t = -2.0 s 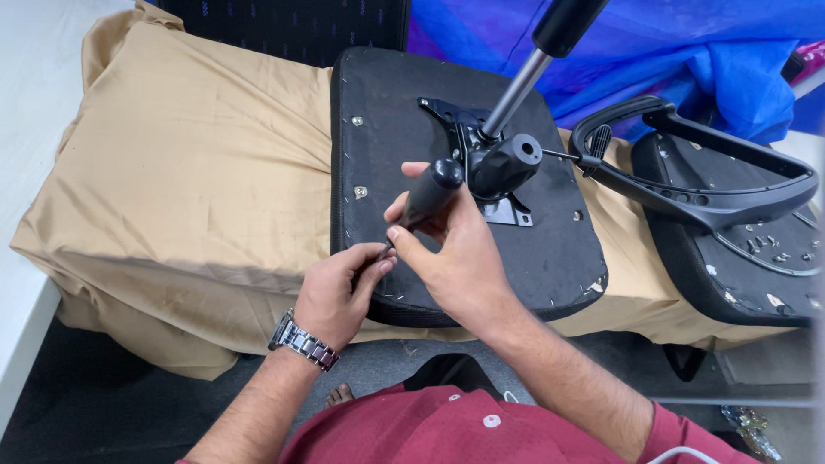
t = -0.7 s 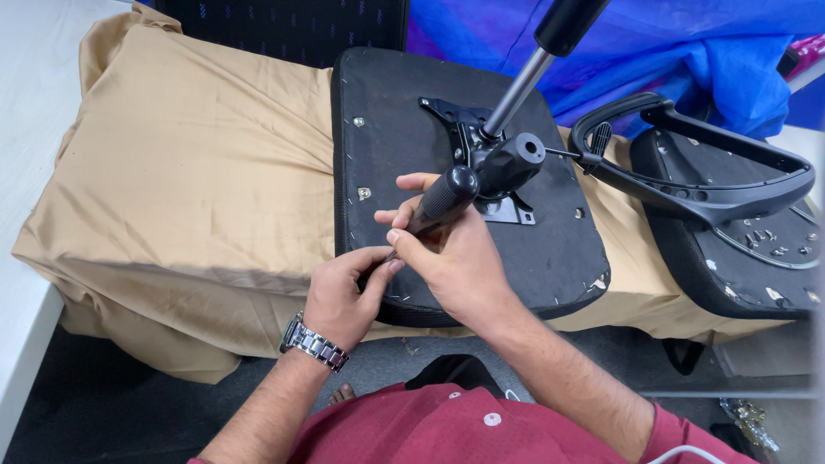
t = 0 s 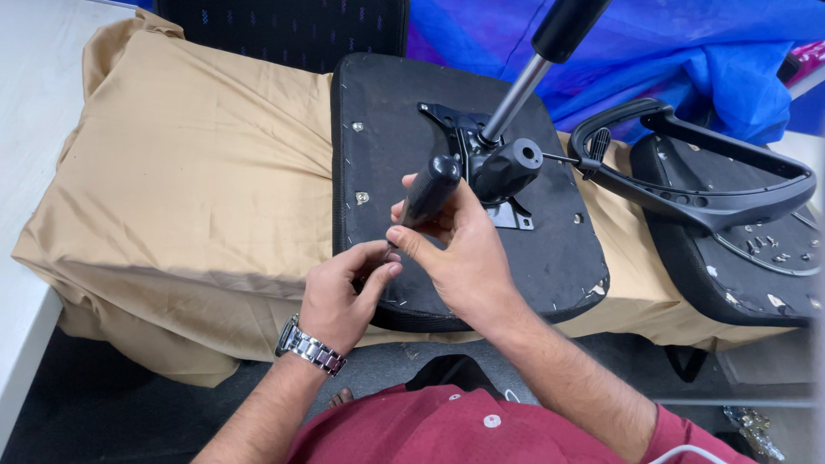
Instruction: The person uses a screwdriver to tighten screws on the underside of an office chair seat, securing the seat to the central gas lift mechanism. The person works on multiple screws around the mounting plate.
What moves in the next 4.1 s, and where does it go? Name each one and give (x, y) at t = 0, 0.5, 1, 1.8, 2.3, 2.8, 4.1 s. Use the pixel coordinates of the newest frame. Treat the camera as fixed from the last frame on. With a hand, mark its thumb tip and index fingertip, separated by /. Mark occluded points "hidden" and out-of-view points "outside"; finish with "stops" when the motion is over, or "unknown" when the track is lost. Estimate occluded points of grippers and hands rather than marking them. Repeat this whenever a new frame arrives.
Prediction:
right hand: (391, 232)/(408, 183) (397, 227)/(412, 169) (388, 233)/(404, 169) (391, 236)/(406, 175) (385, 239)/(405, 180) (390, 236)/(408, 177) (391, 227)/(412, 159)

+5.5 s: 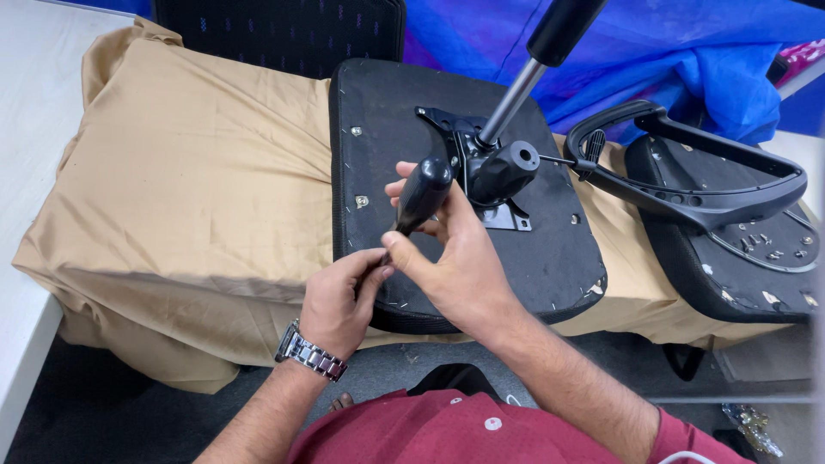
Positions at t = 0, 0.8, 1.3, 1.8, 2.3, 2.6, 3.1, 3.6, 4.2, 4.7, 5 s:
black-handled screwdriver: (418, 202) (425, 206) (424, 205) (421, 211) (418, 196) (427, 206) (421, 194) (434, 194) (431, 201) (430, 201) (424, 201)
right hand: (389, 242)/(403, 171) (390, 239)/(407, 177) (382, 245)/(405, 175) (382, 250)/(395, 188) (392, 234)/(408, 170) (390, 240)/(406, 179) (392, 231)/(411, 171) (402, 225)/(419, 163) (392, 238)/(410, 183) stops

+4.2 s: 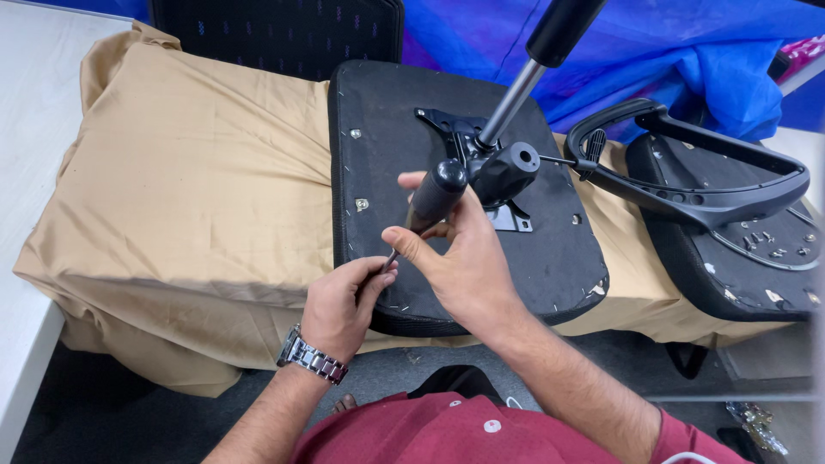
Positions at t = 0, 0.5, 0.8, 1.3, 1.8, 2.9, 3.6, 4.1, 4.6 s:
black-handled screwdriver: (429, 202) (429, 202) (422, 202) (431, 206) (433, 204) (440, 195) stops
right hand: (391, 240)/(408, 185) (392, 238)/(409, 188) (388, 242)/(406, 185) (389, 241)/(404, 187) (393, 239)/(411, 185) (403, 228)/(430, 160) (414, 228)/(438, 154) (416, 225)/(436, 156) (411, 224)/(428, 164)

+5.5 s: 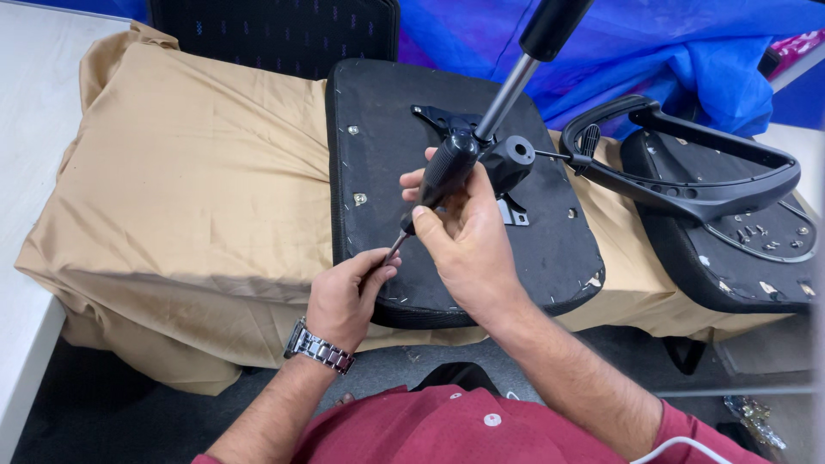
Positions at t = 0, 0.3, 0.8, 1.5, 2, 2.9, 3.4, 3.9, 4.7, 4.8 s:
black-handled screwdriver: (440, 178) (441, 182) (438, 178) (426, 188) (426, 179) (442, 189) (439, 192) (442, 198) (422, 192) (434, 195)
right hand: (407, 208)/(428, 153) (407, 207)/(429, 158) (400, 207)/(423, 152) (393, 224)/(412, 164) (406, 217)/(425, 168) (407, 220)/(431, 164) (409, 225)/(429, 162) (406, 222)/(429, 169) (398, 229)/(415, 181) (398, 224)/(419, 173)

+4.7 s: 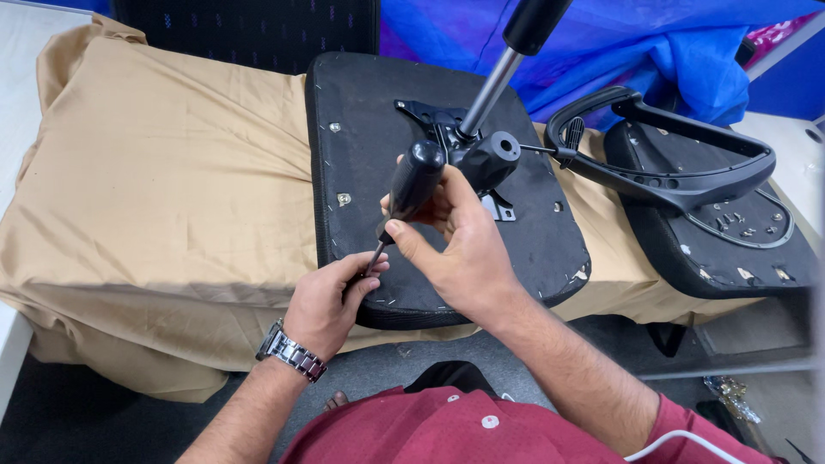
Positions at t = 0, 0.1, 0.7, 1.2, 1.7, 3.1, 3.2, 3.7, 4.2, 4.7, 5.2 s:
left hand: (375, 278)/(380, 255) (375, 275)/(378, 254) (369, 269)/(372, 251) (371, 266)/(372, 255) (371, 265)/(373, 252) (374, 259)/(381, 251) (373, 263)/(374, 252) (373, 270)/(374, 257) (376, 270)/(373, 258) (370, 266)/(372, 255) (369, 269)/(367, 259)
right hand: (387, 228)/(402, 177) (388, 223)/(406, 168) (378, 231)/(397, 179) (379, 232)/(388, 190) (385, 229)/(399, 182) (392, 219)/(393, 156) (385, 228)/(397, 163) (387, 226)/(400, 184) (387, 229)/(402, 187) (389, 233)/(400, 192) (386, 221)/(394, 173)

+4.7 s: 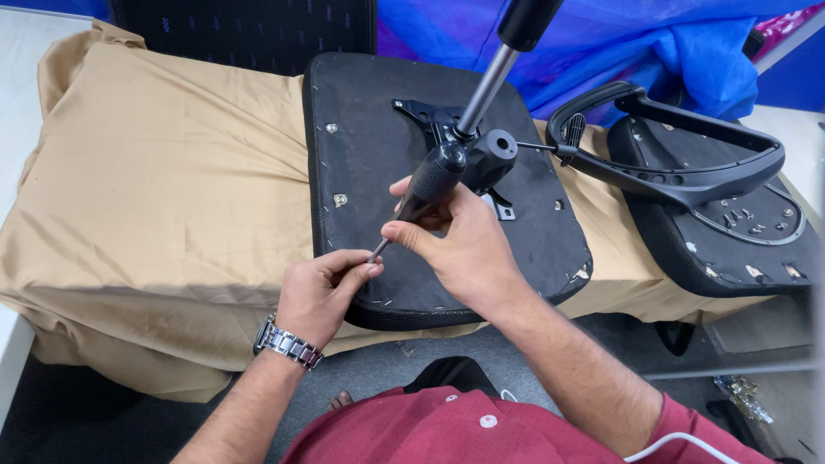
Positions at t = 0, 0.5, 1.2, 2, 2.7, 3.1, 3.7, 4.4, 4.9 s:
black-handled screwdriver: (425, 189) (416, 184) (416, 181) (424, 187) (447, 195) (442, 183) (433, 182) stops
right hand: (389, 235)/(400, 195) (385, 224)/(393, 175) (385, 229)/(397, 183) (385, 226)/(398, 180) (406, 230)/(418, 205) (405, 219)/(423, 178) (394, 222)/(408, 175) (393, 231)/(407, 198) (394, 222)/(404, 176)

